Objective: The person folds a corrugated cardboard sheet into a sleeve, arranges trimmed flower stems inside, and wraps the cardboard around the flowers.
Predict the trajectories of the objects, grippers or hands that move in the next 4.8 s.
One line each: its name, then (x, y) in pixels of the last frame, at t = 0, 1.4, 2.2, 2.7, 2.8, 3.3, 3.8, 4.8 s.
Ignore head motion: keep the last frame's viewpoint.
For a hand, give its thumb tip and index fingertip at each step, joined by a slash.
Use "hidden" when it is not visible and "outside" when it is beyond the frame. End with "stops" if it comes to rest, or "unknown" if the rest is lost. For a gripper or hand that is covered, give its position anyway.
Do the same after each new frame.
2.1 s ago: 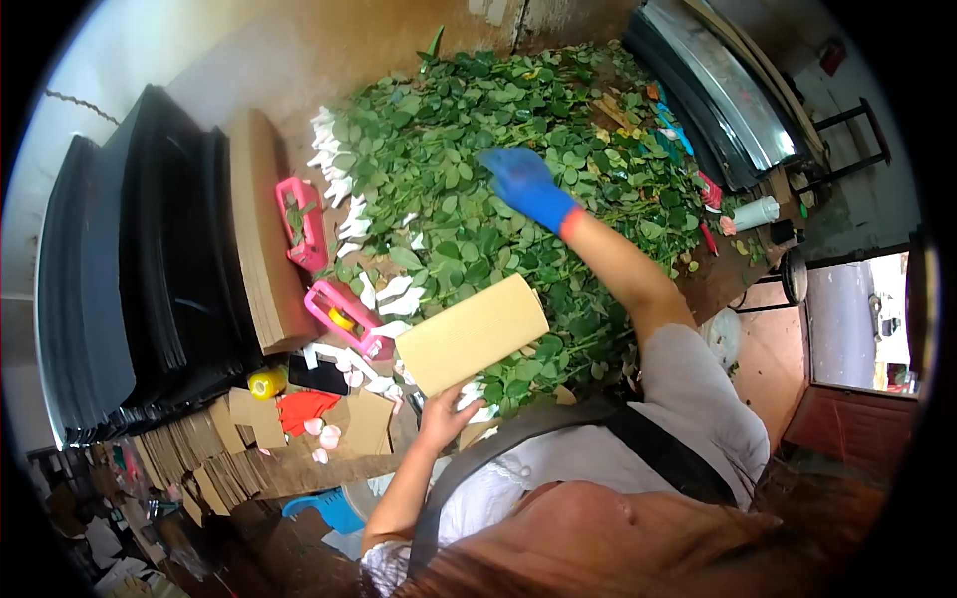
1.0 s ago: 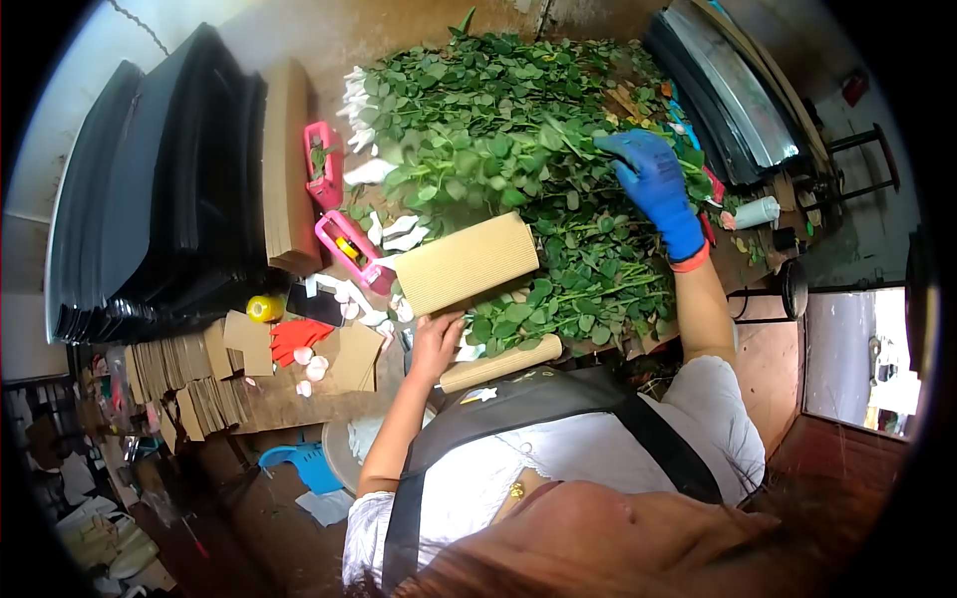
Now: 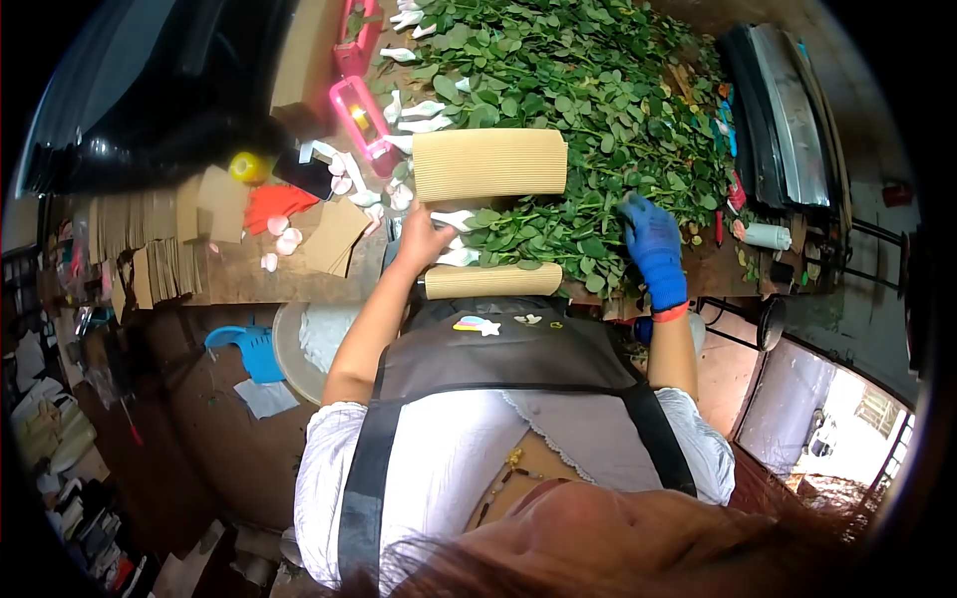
white foam bud nets: (452, 220) (439, 206) (428, 218) (437, 238) (411, 228) (431, 248) (360, 290) hidden
left hand: (453, 227)/(448, 200) (440, 199)/(433, 201) (403, 212)/(406, 219) (439, 236)/(433, 240) (405, 228)/(404, 237) (438, 247)/(422, 249) (359, 290)/(347, 292) (440, 251)/(433, 196)
right hand: (627, 217)/(621, 199) (476, 215)/(493, 204) (476, 222)/(492, 206) (479, 235)/(490, 206) (478, 232)/(488, 204) (482, 252)/(486, 248) stops

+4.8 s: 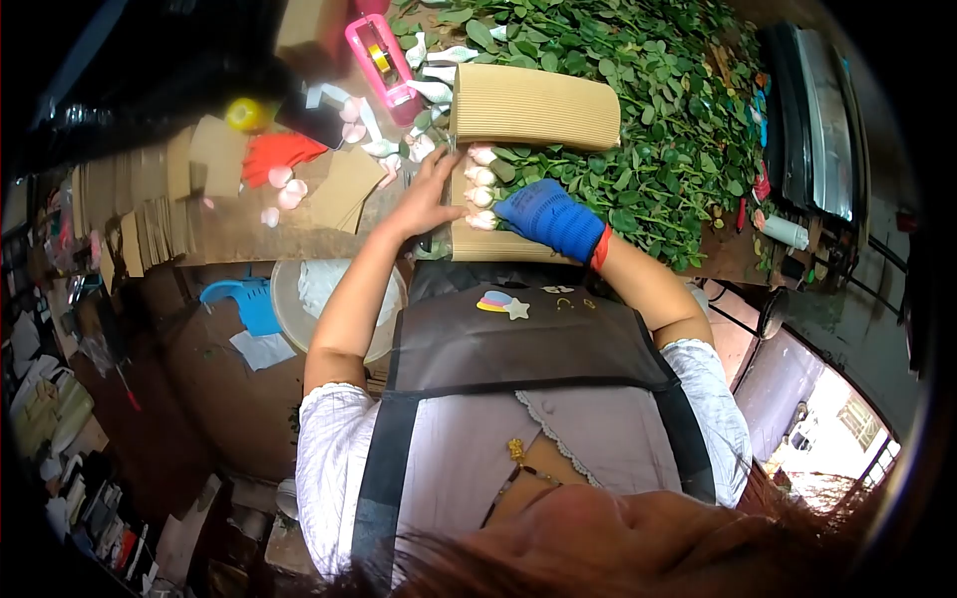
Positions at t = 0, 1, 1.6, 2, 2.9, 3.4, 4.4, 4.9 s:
corrugated cardboard sheet: (531, 123) (531, 123) (531, 123) (531, 123) (531, 123) (562, 88) (532, 176) (535, 165)
left hand: (464, 211)/(460, 151) (487, 211)/(461, 169) (487, 192)/(476, 177) (487, 189)/(461, 156) (486, 174)/(468, 162) (481, 176)/(468, 163) (505, 207)/(533, 172) (513, 204)/(537, 175)
right hand: (512, 217)/(511, 214) (502, 205)/(505, 200) (510, 180)/(511, 174) (503, 176)/(504, 166) (511, 179)/(493, 161) (644, 169)/(631, 141) (499, 255)/(487, 234) (340, 172)/(331, 168)

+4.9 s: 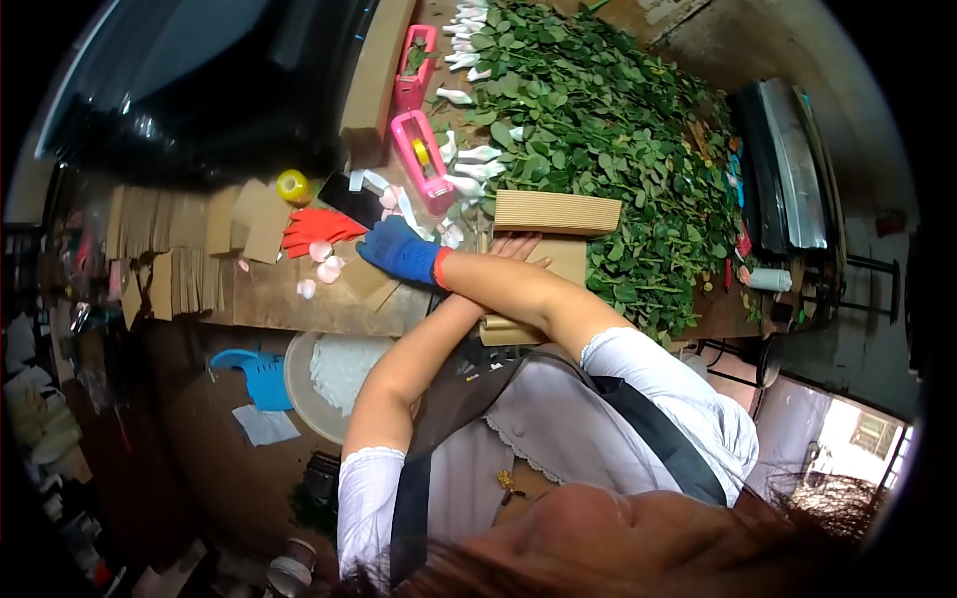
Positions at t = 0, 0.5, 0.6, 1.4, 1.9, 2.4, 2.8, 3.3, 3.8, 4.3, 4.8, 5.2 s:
corrugated cardboard sheet: (550, 251) (552, 240) (551, 239) (546, 258) (547, 250) (549, 245) (552, 243) (547, 241) (550, 231) stops
small flat cardboard piece: (371, 272) (509, 273) (521, 272) (515, 271) (513, 274) (513, 260) (515, 261) (514, 259) (514, 256) (516, 256) hidden hidden
leafy rose stem: hidden hidden hidden hidden (560, 74) (586, 301) (586, 303) hidden hidden hidden hidden hidden
leafy rose stem: hidden hidden hidden hidden hidden hidden (549, 106) (619, 273) (595, 286) (595, 286) hidden hidden
leafy rose stem: hidden hidden hidden hidden hidden hidden hidden hidden hidden (582, 97) (579, 280) (580, 273)
left hand: (534, 285)/(553, 259) (541, 292)/(543, 248) (539, 296)/(547, 258) (516, 285)/(513, 281) (516, 285)/(515, 280) (517, 306)/(520, 287) (520, 307)/(523, 290) (514, 311)/(521, 257) (520, 306)/(525, 269) (520, 290)/(526, 273) (513, 291)/(519, 263) (516, 278)/(527, 256)
right hand: (380, 253)/(371, 248) (528, 274)/(526, 267) (544, 273)/(549, 275) (558, 168)/(548, 144) (597, 99)/(592, 85) (650, 284)/(643, 276) (572, 125)/(570, 117) (669, 245)/(664, 234) (624, 143)/(621, 140) (629, 122)/(625, 115) (617, 281)/(613, 273) (576, 93)/(576, 91)

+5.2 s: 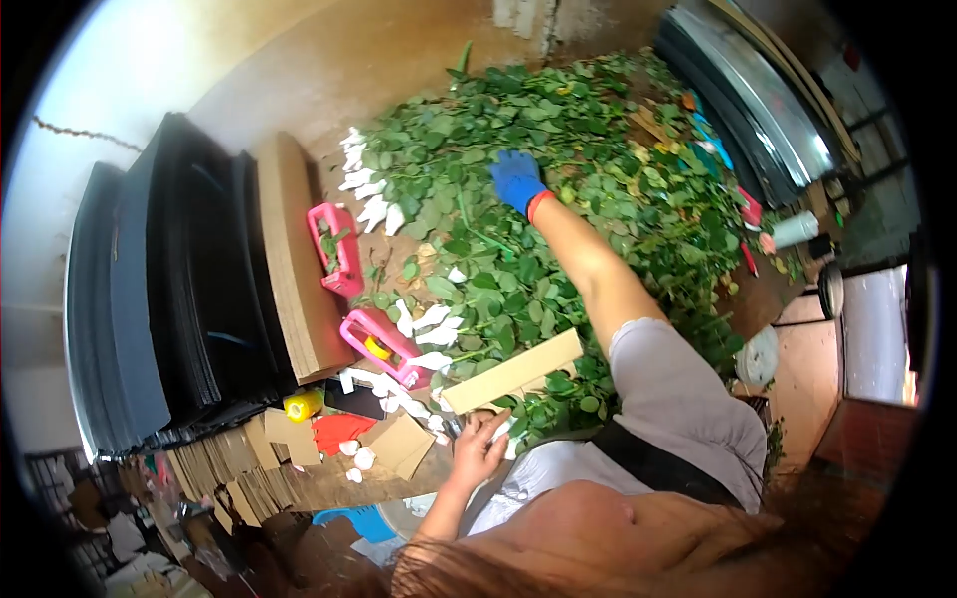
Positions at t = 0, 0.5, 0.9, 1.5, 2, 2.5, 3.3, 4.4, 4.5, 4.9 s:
leafy rose stem: (456, 167) (626, 335) (582, 373) (576, 374) (576, 374) (576, 374) hidden hidden hidden hidden
bunch of leafy roses: hidden hidden hidden (495, 178) (477, 230) (477, 275) (502, 272) hidden hidden hidden
large bunch of leafy roses: hidden hidden hidden hidden hidden hidden (487, 133) (479, 148) (486, 154) (506, 200)
left hand: (506, 436)/(507, 413) (505, 428)/(504, 420) (506, 428)/(484, 397) (508, 426)/(502, 406) stops
right hand: (496, 178)/(495, 173) (641, 252)/(620, 236) (661, 344)/(646, 339) (558, 274)/(551, 261) (551, 216)/(534, 211) (555, 248)/(524, 240) (548, 226)/(536, 218) (517, 153)/(506, 145) (517, 175)/(507, 168) (541, 218)/(526, 204)

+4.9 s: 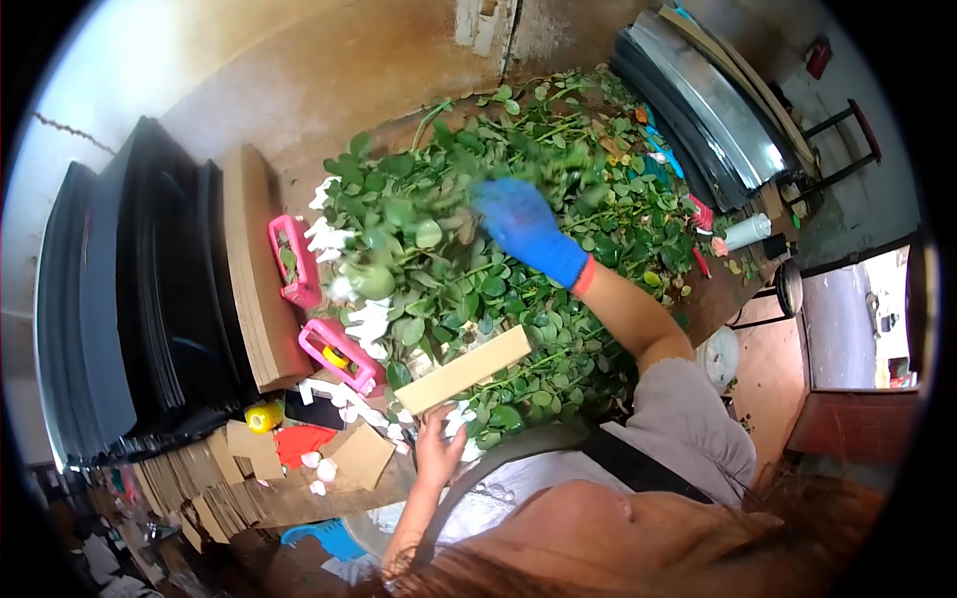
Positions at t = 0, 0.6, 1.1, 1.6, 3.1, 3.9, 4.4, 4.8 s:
large bunch of leafy roses: (456, 209) (476, 261) (476, 261) (476, 261) hidden hidden hidden hidden
leafy rose stem: (419, 247) (550, 205) (510, 344) (511, 392) (523, 351) (514, 358) (516, 356) (500, 383)
white foam bud nets: hidden hidden hidden (450, 428) (445, 414) (421, 426) (451, 441) (434, 467)
left hand: (464, 427)/(451, 408) (462, 425)/(451, 405) (460, 422)/(448, 402) (461, 428)/(447, 407) (440, 418)/(432, 425) (418, 436)/(418, 439) (443, 443)/(444, 446) (447, 454)/(436, 453)
right hand: (490, 226)/(476, 213) (626, 228)/(622, 206) (643, 328)/(614, 323) (551, 393)/(529, 374) (480, 393)/(485, 379) (480, 406)/(482, 376) (488, 423)/(486, 385) (491, 448)/(480, 426)

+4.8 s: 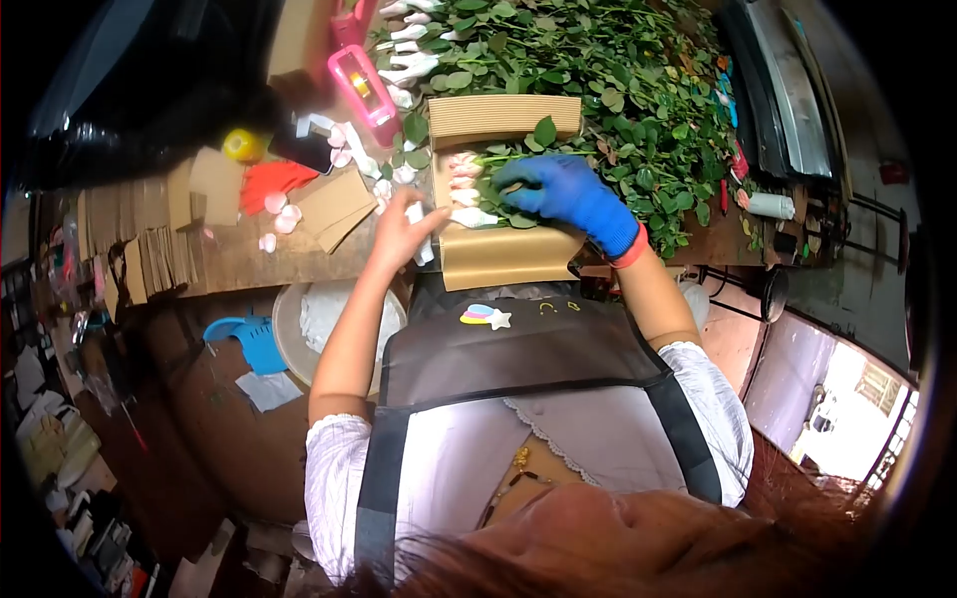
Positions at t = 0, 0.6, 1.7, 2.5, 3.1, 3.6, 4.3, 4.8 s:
corrugated cardboard sheet: (502, 141) (502, 141) (502, 141) (502, 141) (502, 141) (502, 141) (502, 141) (507, 236)
white foam bud nets: (419, 227) (440, 220) hidden hidden hidden hidden hidden hidden
left hand: (441, 214)/(427, 214) (460, 210)/(451, 223) (472, 231)/(444, 169) (470, 208)/(456, 176) (471, 192)/(442, 165) (472, 177)/(453, 169) stops
right hand: (508, 203)/(502, 178) (497, 221)/(506, 212) (494, 209)/(497, 199) (489, 194)/(494, 188) (480, 182)/(489, 170) (491, 170)/(481, 151) (589, 282)/(590, 289) (585, 269)/(580, 272)

